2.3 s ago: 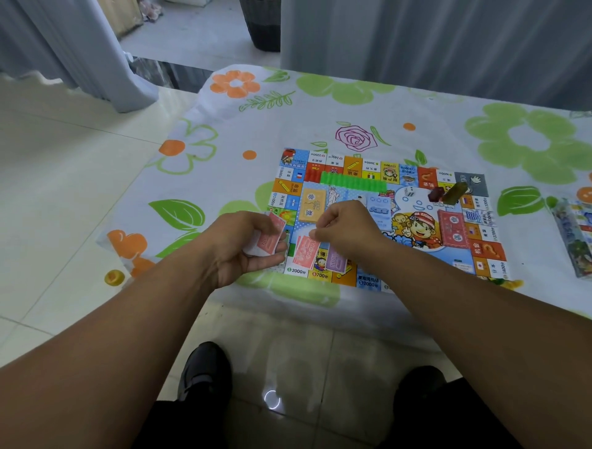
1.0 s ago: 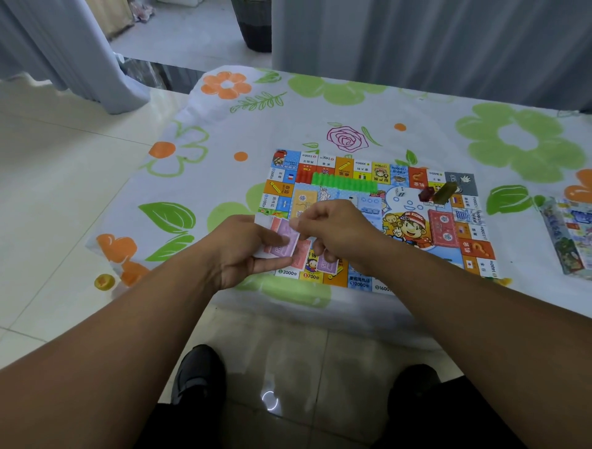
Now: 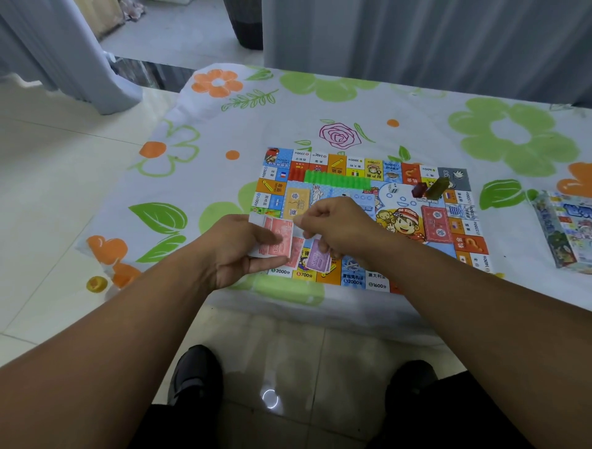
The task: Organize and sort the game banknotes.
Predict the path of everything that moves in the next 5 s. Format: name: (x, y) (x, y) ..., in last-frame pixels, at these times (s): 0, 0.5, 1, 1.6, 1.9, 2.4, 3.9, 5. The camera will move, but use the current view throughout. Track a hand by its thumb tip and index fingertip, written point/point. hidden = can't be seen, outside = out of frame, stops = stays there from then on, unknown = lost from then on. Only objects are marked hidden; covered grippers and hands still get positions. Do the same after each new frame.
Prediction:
stack of game banknotes: (267, 235) (247, 236) (253, 235) (245, 235) (250, 236) (267, 232) (281, 236) (280, 237)
pink banknote: (279, 237) (289, 248) (290, 252) hidden hidden hidden hidden hidden
pink banknote: hidden (249, 234) (260, 236) (287, 248) (290, 257) (290, 257) hidden hidden
purple banknote: hidden hidden hidden (248, 234) (255, 233) (291, 232) (319, 260) hidden
purple banknote: hidden hidden hidden hidden hidden (272, 231) (298, 240) (323, 259)
left hand: (279, 245)/(285, 228) (259, 241)/(262, 233) (262, 243)/(270, 230) (261, 240)/(262, 232) (262, 232)/(267, 228) (288, 241)/(292, 223) (298, 248)/(301, 230) (298, 248)/(303, 230)
right hand: (298, 219)/(305, 227) (299, 234)/(304, 236) (296, 223)/(300, 226) (299, 236)/(306, 239) (297, 238)/(307, 239) (295, 222)/(304, 223) (312, 229)/(316, 229) (312, 229)/(315, 229)

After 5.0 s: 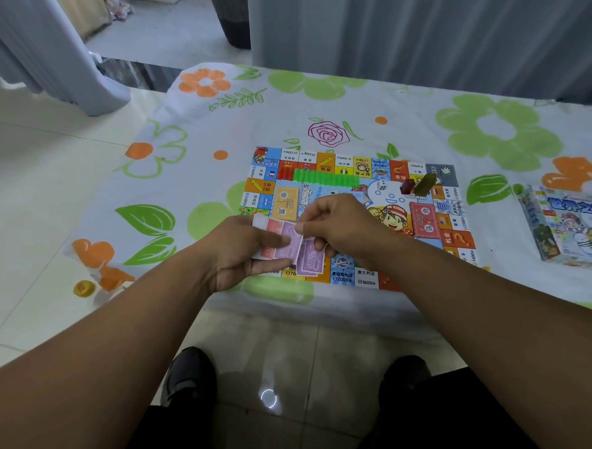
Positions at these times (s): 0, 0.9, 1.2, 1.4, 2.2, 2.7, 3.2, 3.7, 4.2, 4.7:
stack of game banknotes: (268, 236) (259, 239) (237, 241) (238, 239) (234, 239) (244, 238) (238, 238) (247, 237) (280, 237) (287, 239)
purple banknote: (290, 242) (310, 259) stops
pink banknote: (272, 235) (274, 242) (280, 246) (281, 251) hidden hidden hidden hidden hidden hidden
pink banknote: hidden hidden (241, 240) (242, 238) (279, 245) (280, 251) hidden hidden hidden hidden
pink banknote: hidden hidden hidden hidden (239, 238) (255, 238) (274, 238) (280, 251) hidden hidden
teal banknote: hidden hidden hidden hidden hidden hidden (242, 237) (254, 237) (317, 246) (345, 262)
left hand: (287, 247)/(292, 229) (274, 251)/(277, 235) (248, 240)/(254, 235) (250, 237)/(257, 230) (245, 235)/(251, 229) (255, 246)/(262, 232) (253, 239)/(255, 231) (256, 243)/(264, 229) (295, 243)/(298, 231) (295, 238)/(302, 226)
right hand: (300, 228)/(303, 228) (278, 226)/(284, 227) (292, 232)/(297, 235) (290, 236)/(297, 237) (288, 231)/(293, 234) (284, 224)/(290, 228) (286, 226)/(289, 226) (292, 228)/(297, 230) (324, 229)/(328, 232) (347, 242)/(351, 243)

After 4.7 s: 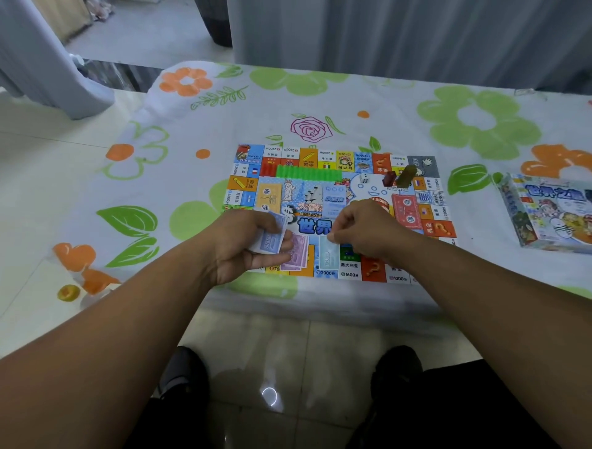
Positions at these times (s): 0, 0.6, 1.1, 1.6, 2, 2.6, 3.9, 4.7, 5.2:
stack of game banknotes: (268, 234) (275, 232) (291, 233) (302, 237) (310, 237) (300, 236) (222, 235) (213, 237) (223, 237)
blue banknote: (272, 233) (291, 234) (349, 248) (361, 260) (361, 260) hidden hidden hidden hidden
blue banknote: hidden hidden (298, 233) (313, 240) (328, 242) (362, 255) hidden hidden hidden
pink banknote: hidden hidden hidden hidden (309, 229) (302, 235) (266, 245) hidden hidden
pink banknote: hidden hidden hidden hidden hidden hidden (228, 234) (259, 240) (269, 248)
left hand: (276, 234)/(284, 221) (292, 241)/(295, 223) (301, 238)/(306, 229) (311, 250)/(314, 235) (326, 252)/(330, 235) (304, 241)/(317, 236) (227, 240)/(240, 230) (228, 240)/(231, 234) (229, 236)/(241, 229)
right hand: (329, 236)/(334, 236) (289, 214)/(300, 217) (352, 231)/(351, 233) (362, 236)/(361, 237) (335, 229)/(337, 229) (365, 239)/(366, 236) (272, 229)/(278, 231) (266, 225)/(271, 227) (271, 224)/(276, 224)

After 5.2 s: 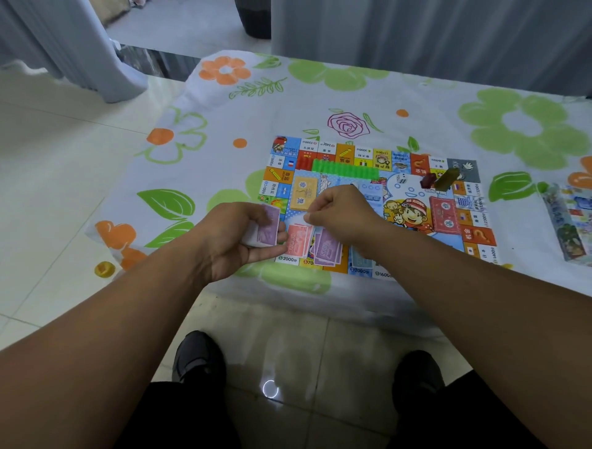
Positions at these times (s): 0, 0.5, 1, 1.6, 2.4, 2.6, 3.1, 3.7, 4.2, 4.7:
stack of game banknotes: (263, 227) (283, 226) (282, 227) (297, 227) (285, 225) (290, 225) (288, 224) (290, 225) (287, 227) (283, 226)
purple banknote: (268, 226) (301, 229) (331, 243) (332, 247) hidden hidden hidden hidden hidden hidden
purple banknote: hidden hidden (288, 227) (311, 230) (331, 246) (331, 246) (331, 246) hidden hidden hidden
purple banknote: hidden hidden hidden hidden (291, 224) (296, 227) (317, 224) (330, 245) (330, 245) hidden
purple banknote: hidden hidden hidden hidden hidden hidden (290, 225) (296, 226) (314, 227) (327, 247)
left hand: (269, 226)/(280, 220) (299, 233)/(302, 219) (292, 227)/(301, 218) (313, 235)/(317, 220) (292, 227)/(302, 219) (297, 231)/(307, 216) (303, 228)/(308, 218) (298, 234)/(310, 216) (300, 236)/(306, 223) (286, 229)/(298, 218)
right hand: (307, 217)/(313, 218) (308, 216)/(311, 214) (338, 229)/(341, 230) (319, 216)/(323, 217) (337, 227)/(342, 230) (334, 220)/(338, 222) (328, 213)/(331, 215) (336, 221)/(343, 223) (331, 219)/(332, 219) (340, 233)/(347, 237)

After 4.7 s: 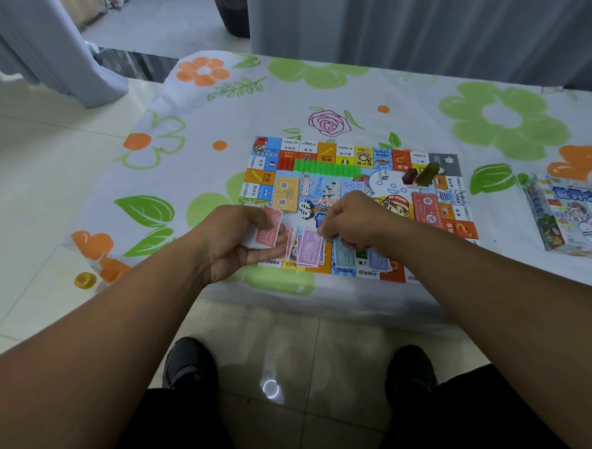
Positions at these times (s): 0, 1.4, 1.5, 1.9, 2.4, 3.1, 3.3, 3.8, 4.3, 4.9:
stack of game banknotes: (264, 229) (247, 229) (251, 228) (274, 225) (291, 229) (303, 230) (307, 231) (300, 227) (305, 229) (295, 228)
pink banknote: (269, 227) (282, 242) stops
teal banknote: hidden (254, 228) (262, 227) (312, 222) (345, 249) (347, 252) (347, 252) hidden hidden hidden
teal banknote: hidden hidden hidden (278, 224) (299, 229) (318, 232) (325, 234) (350, 247) (347, 251) hidden
teal banknote: hidden hidden hidden hidden hidden hidden hidden (303, 229) (314, 230) (344, 242)
left hand: (266, 232)/(279, 220) (259, 237)/(263, 221) (265, 235)/(268, 220) (285, 226)/(291, 212) (300, 230)/(308, 222) (319, 239)/(321, 226) (323, 241)/(325, 227) (316, 235)/(319, 227) (321, 238)/(323, 224) (310, 228)/(313, 223)
right hand: (322, 233)/(330, 237) (266, 207)/(274, 214) (272, 212)/(277, 214) (323, 208)/(326, 210) (352, 234)/(358, 237) (341, 218)/(342, 218) (333, 216)/(336, 216) (354, 233)/(357, 234) (335, 209)/(340, 216) (353, 229)/(353, 232)

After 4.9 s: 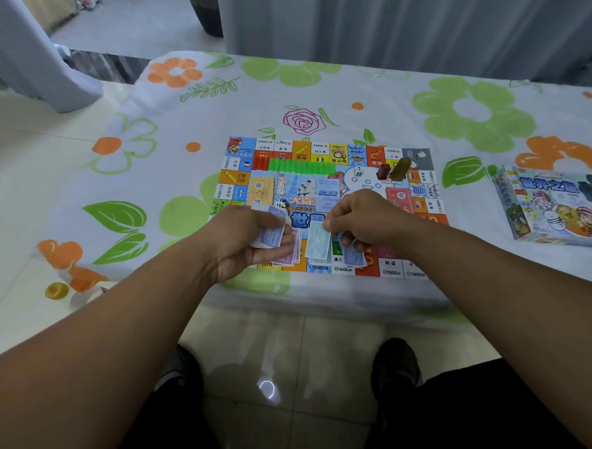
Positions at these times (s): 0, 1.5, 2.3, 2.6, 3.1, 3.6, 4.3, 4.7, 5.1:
stack of game banknotes: (268, 228) (300, 229) (276, 230) (233, 224) (237, 228) (242, 229) (236, 228) (228, 231) (208, 233)
teal banknote: (319, 240) (320, 252) stops
blue banknote: (273, 227) (353, 240) (352, 255) (352, 255) (352, 255) (352, 255) (352, 255) hidden hidden
purple banknote: hidden (306, 228) (294, 231) (288, 241) (288, 245) (288, 245) hidden hidden hidden
purple banknote: hidden hidden hidden (237, 224) (242, 225) (264, 229) (285, 249) stops
pink banknote: hidden hidden hidden hidden hidden (246, 227) (242, 227) (250, 229) (256, 241)
left hand: (283, 227)/(286, 222) (303, 235)/(313, 228) (292, 238)/(296, 223) (245, 232)/(250, 218) (246, 230)/(256, 218) (260, 236)/(265, 219) (240, 233)/(251, 218) (244, 235)/(250, 223) (215, 231)/(224, 224)
right hand: (327, 226)/(327, 230) (355, 225)/(362, 237) (303, 215)/(308, 219) (292, 223)/(299, 226) (290, 223)/(296, 224) (273, 214)/(279, 222) (282, 220)/(294, 223) (253, 215)/(258, 215) (256, 227)/(263, 228)

